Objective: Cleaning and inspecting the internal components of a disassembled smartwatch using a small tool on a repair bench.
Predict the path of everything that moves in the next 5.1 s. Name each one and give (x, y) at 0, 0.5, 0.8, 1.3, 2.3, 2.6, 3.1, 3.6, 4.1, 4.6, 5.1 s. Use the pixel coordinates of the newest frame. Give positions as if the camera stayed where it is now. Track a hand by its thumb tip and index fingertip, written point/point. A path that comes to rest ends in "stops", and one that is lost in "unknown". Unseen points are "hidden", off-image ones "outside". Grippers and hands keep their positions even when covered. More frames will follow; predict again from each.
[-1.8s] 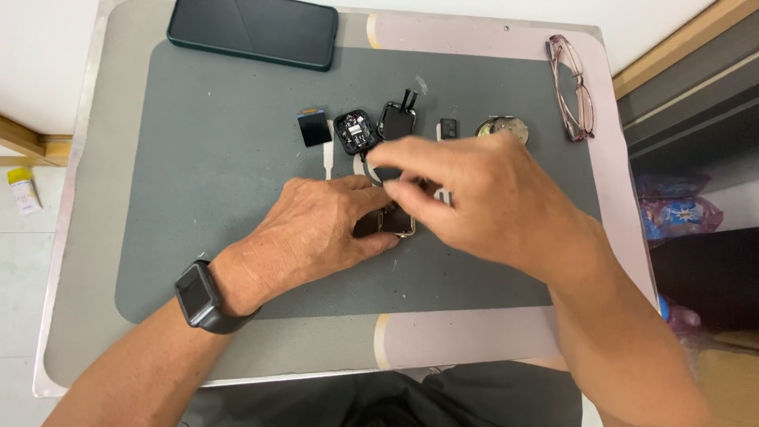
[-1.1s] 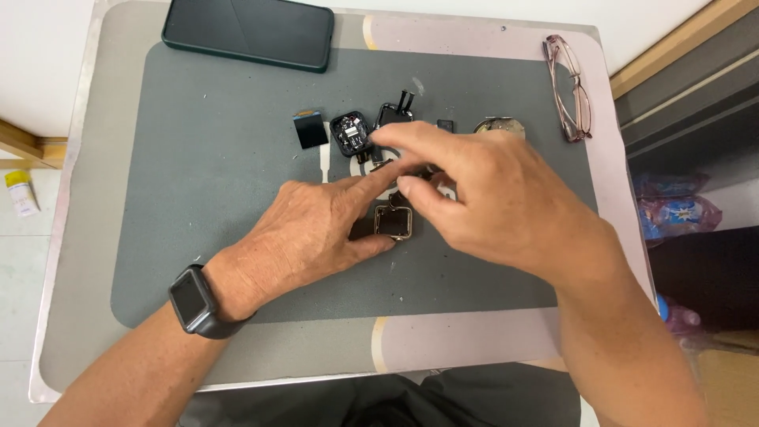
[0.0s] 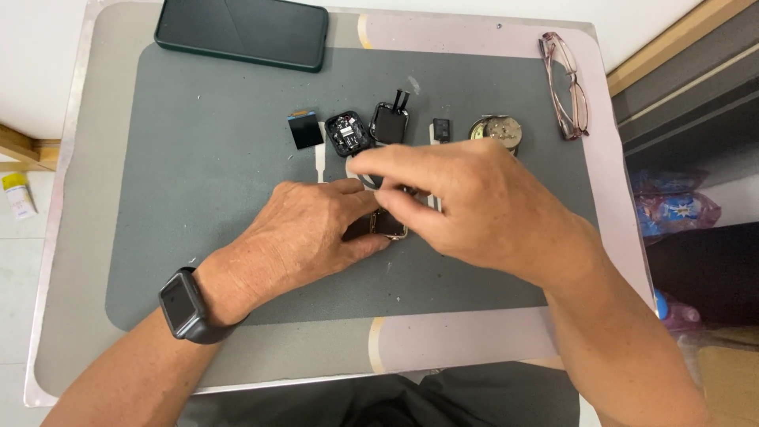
right hand: (386, 184)/(357, 171) (403, 189)/(354, 141) (390, 175)/(364, 148) (394, 185)/(346, 166) (391, 199)/(335, 166) (398, 195)/(333, 163) (389, 178)/(354, 169) (394, 167)/(355, 150) (382, 177)/(353, 168) (387, 171)/(358, 163) (395, 190)/(335, 165)

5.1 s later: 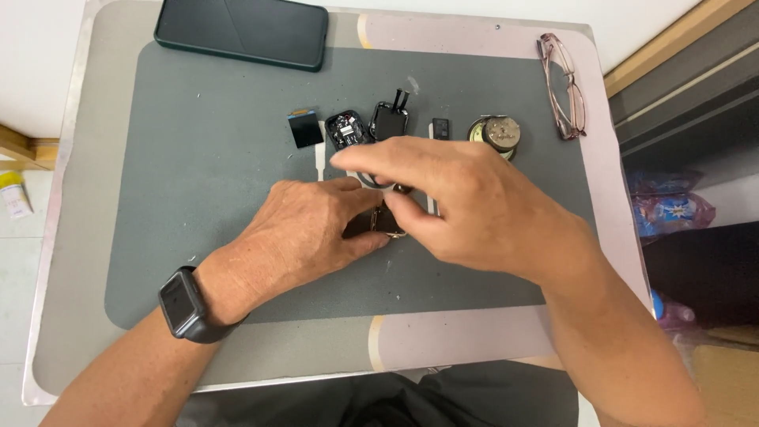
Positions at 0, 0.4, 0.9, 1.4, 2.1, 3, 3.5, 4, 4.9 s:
small dark precision screwdriver: (401, 189) (404, 189) (404, 189) (408, 187) (413, 189) (410, 188) (414, 180) (409, 183) (408, 189)
left hand: (380, 236)/(382, 206) (382, 237)/(375, 213) (379, 237)/(392, 176) (382, 231)/(374, 215) (382, 237)/(372, 215) (381, 225)/(370, 221) (380, 242)/(387, 204) (384, 235)/(372, 214) (381, 237)/(376, 211)
right hand: (398, 188)/(339, 162) (391, 177)/(345, 156) (405, 188)/(350, 158) (411, 187)/(356, 158) (389, 175)/(362, 169) (390, 180)/(360, 165) (391, 170)/(363, 156) (395, 176)/(353, 160) (397, 181)/(348, 160)

